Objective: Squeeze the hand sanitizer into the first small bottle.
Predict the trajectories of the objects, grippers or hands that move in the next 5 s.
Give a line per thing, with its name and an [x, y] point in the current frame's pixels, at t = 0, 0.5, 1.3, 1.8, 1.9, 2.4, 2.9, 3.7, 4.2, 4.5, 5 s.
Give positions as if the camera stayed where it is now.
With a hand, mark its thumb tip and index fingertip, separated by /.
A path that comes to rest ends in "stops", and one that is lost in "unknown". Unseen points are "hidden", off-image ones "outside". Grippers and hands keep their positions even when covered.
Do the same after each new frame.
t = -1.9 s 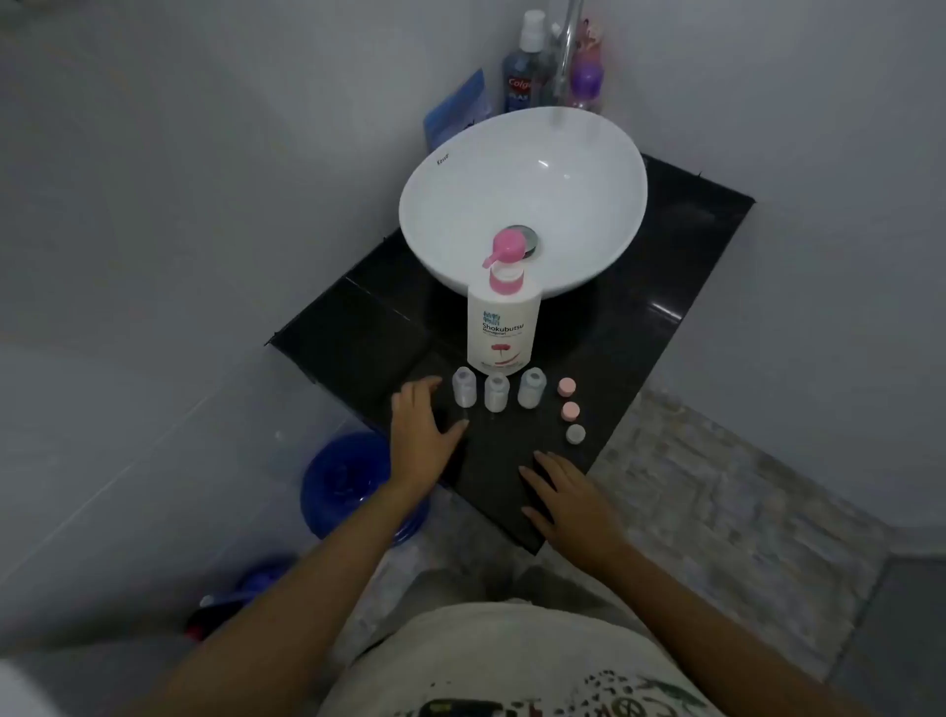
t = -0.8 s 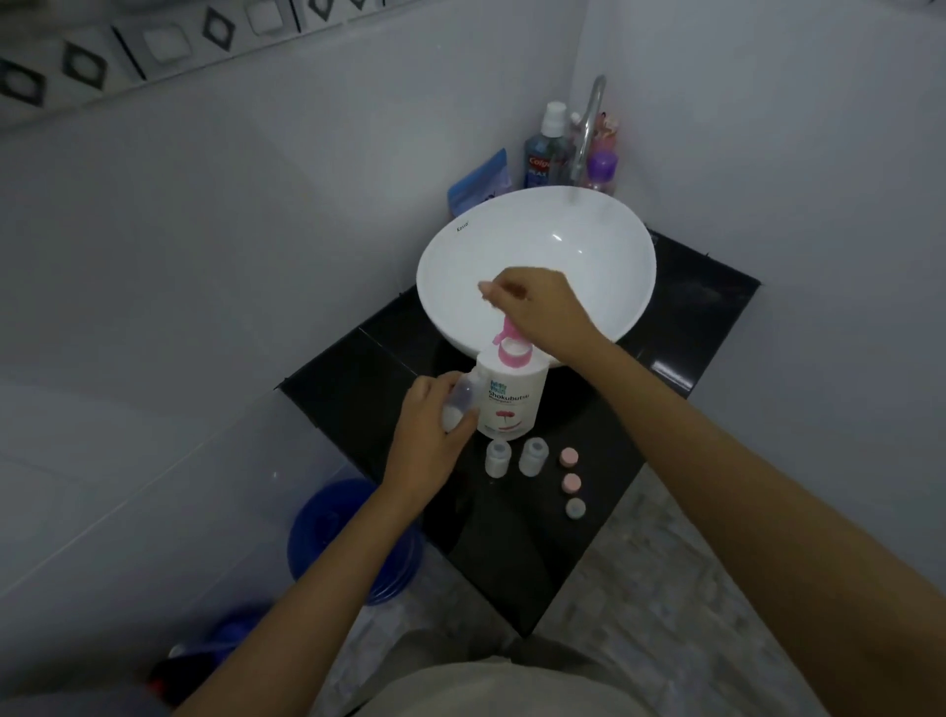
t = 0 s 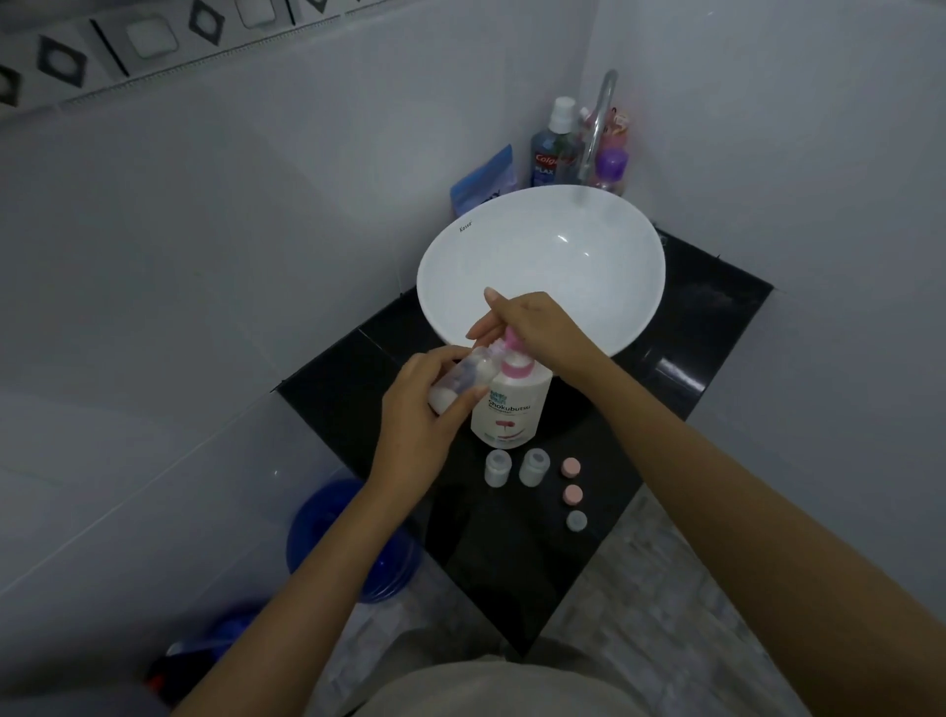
small clear plastic bottle: [460, 381] [458, 385] [453, 383] [452, 384] [453, 385] [450, 383] [451, 383] [449, 370] [447, 365] [450, 378] [451, 375]

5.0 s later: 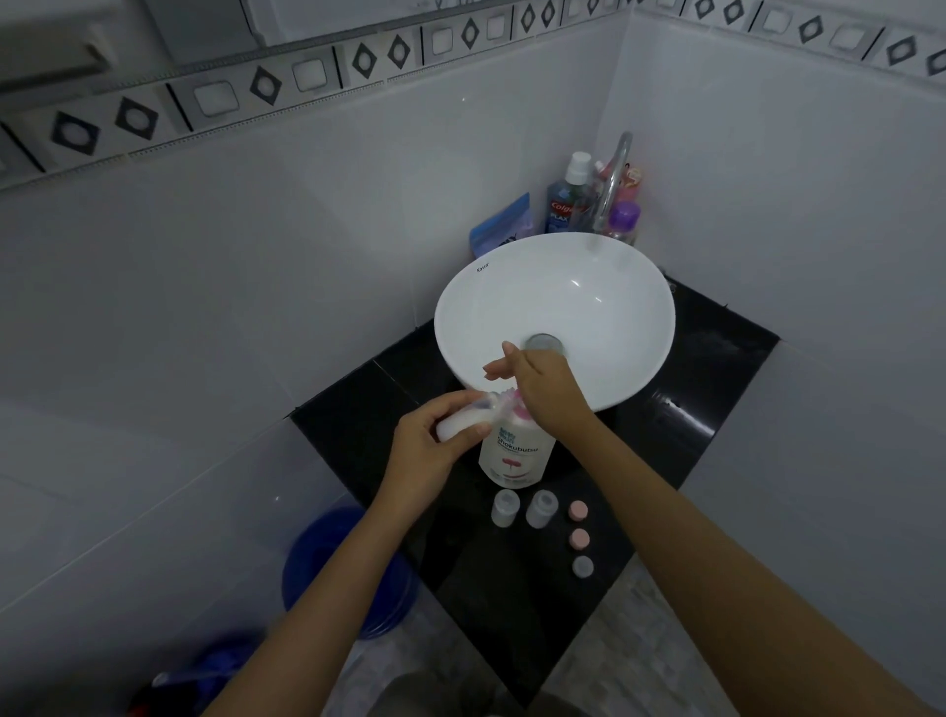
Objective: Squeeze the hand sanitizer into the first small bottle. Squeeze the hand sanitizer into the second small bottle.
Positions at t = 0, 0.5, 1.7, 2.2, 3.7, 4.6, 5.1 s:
small clear plastic bottle: [469, 417] [469, 417] [462, 501] hidden [467, 502] stops
small clear plastic bottle: [506, 509] [506, 509] [506, 509] [506, 506] [478, 412] stops
left hand: [484, 425]/[483, 391] [488, 426]/[483, 390] [470, 518]/[467, 492] [522, 519]/[501, 479] [497, 417]/[490, 384] stops

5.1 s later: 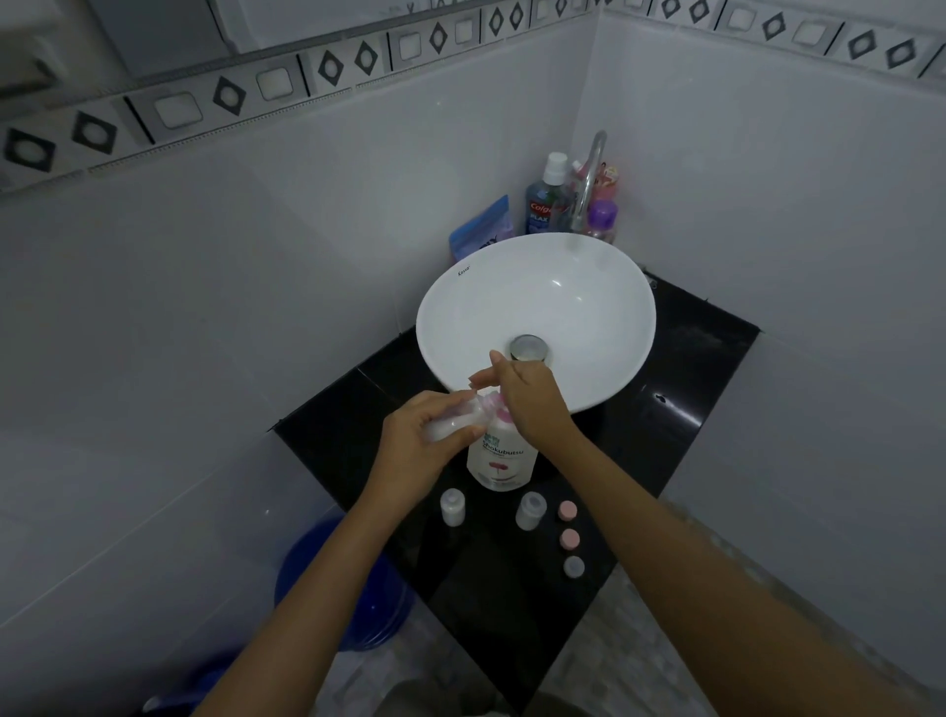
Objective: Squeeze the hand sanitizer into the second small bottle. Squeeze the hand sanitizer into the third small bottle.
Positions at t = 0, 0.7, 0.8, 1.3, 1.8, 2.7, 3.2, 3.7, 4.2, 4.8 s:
small clear plastic bottle: [455, 420] [453, 417] [454, 412] [453, 414] [453, 413] [461, 411] [479, 493] [490, 511] stops
small clear plastic bottle: [531, 512] [531, 512] [531, 512] [531, 512] [531, 512] [531, 512] [531, 512] [531, 512] [538, 507] [470, 462]
left hand: [480, 423]/[474, 387] [478, 421]/[470, 383] [476, 417]/[469, 378] [477, 419]/[470, 380] [478, 418]/[472, 382] [482, 421]/[468, 380] [497, 508]/[488, 468] [502, 523]/[492, 494] [541, 515]/[524, 479] [484, 466]/[476, 434]

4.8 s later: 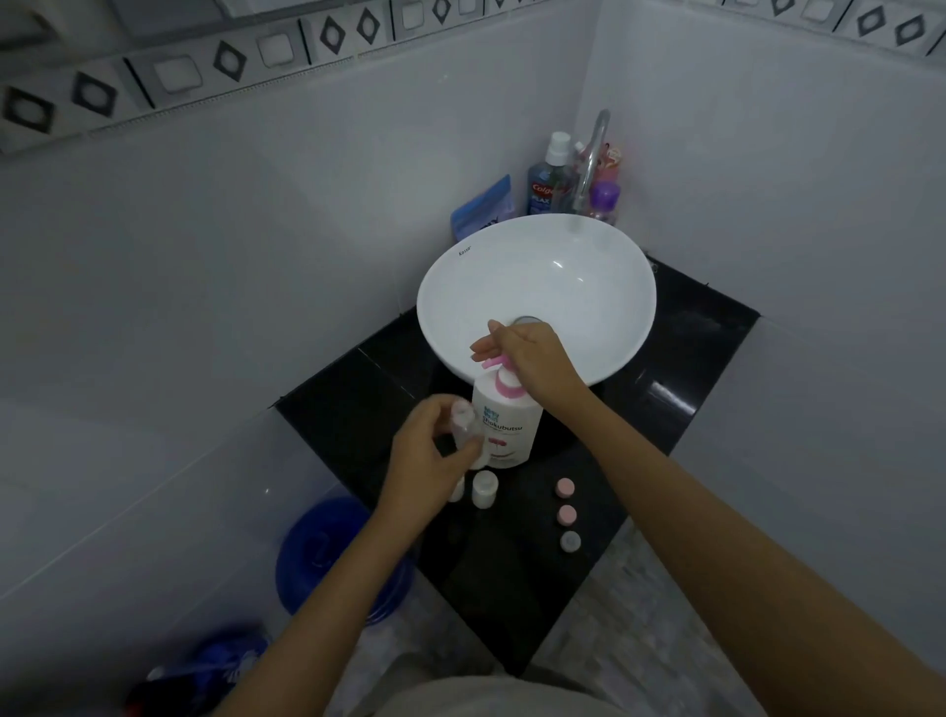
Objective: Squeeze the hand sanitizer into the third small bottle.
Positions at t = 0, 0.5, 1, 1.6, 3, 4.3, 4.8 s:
small clear plastic bottle: [469, 433] [457, 394] [459, 391] [457, 389] [452, 379] [454, 385] [457, 387]
left hand: [482, 439]/[475, 407] [474, 400]/[465, 365] [479, 399]/[474, 367] [478, 401]/[472, 364] [479, 386]/[471, 350] [477, 391]/[471, 357] [479, 396]/[470, 358]

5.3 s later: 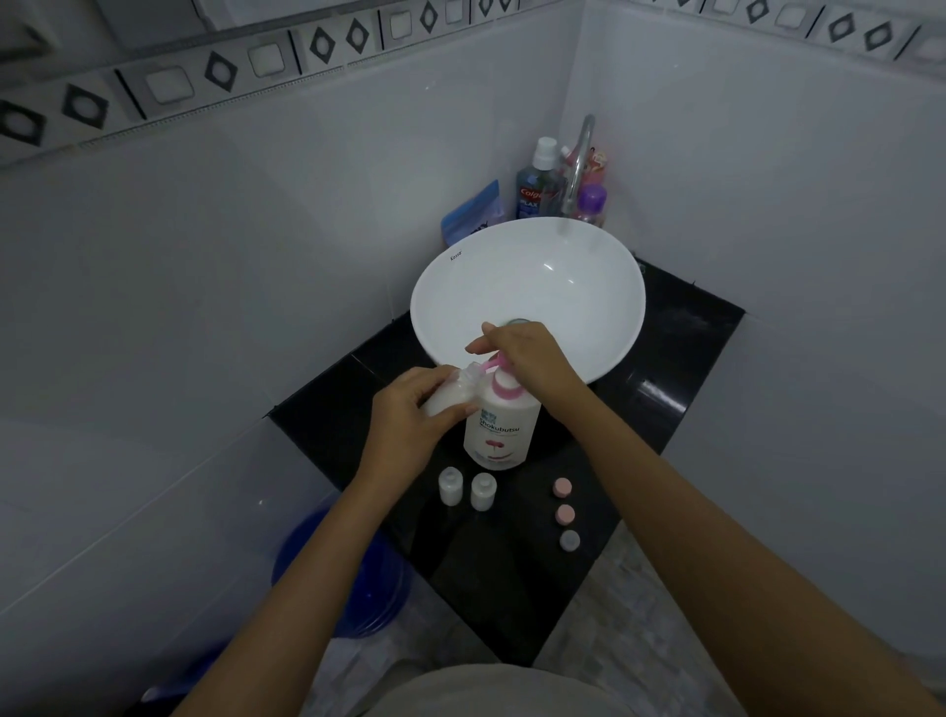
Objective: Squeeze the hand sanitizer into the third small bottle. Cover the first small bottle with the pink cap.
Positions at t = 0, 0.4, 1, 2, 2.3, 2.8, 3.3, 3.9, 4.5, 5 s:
small clear plastic bottle: [455, 390] [443, 393] [453, 473] [468, 504] [474, 514] [470, 513] [481, 514] [485, 514] [486, 522] [521, 496]
small pink cap: [562, 488] [562, 488] [562, 488] [523, 490] [528, 506] [528, 504] [534, 505] [538, 504] [536, 513] [528, 482]
left hand: [473, 406]/[461, 366] [462, 408]/[448, 358] [466, 481]/[456, 447] [488, 519]/[486, 483] [498, 527]/[497, 489] [491, 531]/[491, 489] [503, 530]/[502, 492] [506, 532]/[505, 491] [513, 546]/[503, 500] [480, 501]/[475, 458]
right hand: [489, 327]/[470, 349] [486, 325]/[483, 327] [560, 450]/[565, 457] [529, 499]/[519, 472] [525, 493]/[526, 501] [525, 511]/[524, 492] [535, 494]/[530, 493] [540, 505]/[533, 487] [535, 512]/[529, 503] [530, 484]/[526, 468]

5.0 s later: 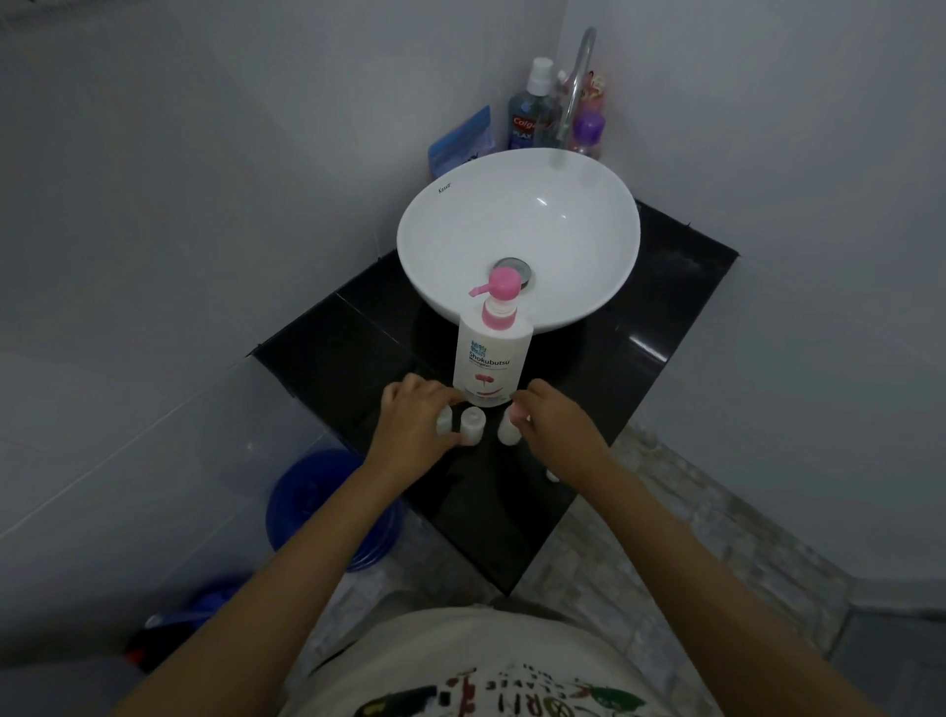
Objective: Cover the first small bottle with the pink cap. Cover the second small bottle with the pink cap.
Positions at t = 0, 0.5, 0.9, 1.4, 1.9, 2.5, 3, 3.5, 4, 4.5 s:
small clear plastic bottle: [471, 426] [472, 425] [471, 413] [448, 408] [478, 438] [484, 446] [486, 447] [482, 452] stops
small pink cap: hidden hidden hidden [549, 445] [532, 402] [540, 427] [543, 433] [539, 438] stops
left hand: [469, 432]/[465, 391] [476, 433]/[470, 406] [480, 416]/[471, 395] [446, 411]/[441, 381] [480, 438]/[485, 407] [493, 453]/[501, 421] [495, 455]/[499, 421] stops
right hand: [518, 416]/[515, 401] [511, 423]/[504, 404] [518, 410]/[532, 376] [546, 454]/[557, 443] [533, 409]/[529, 384] [543, 427]/[537, 408] [545, 415]/[541, 435] [538, 443]/[535, 429] [542, 429]/[530, 424] [533, 432]/[526, 431]

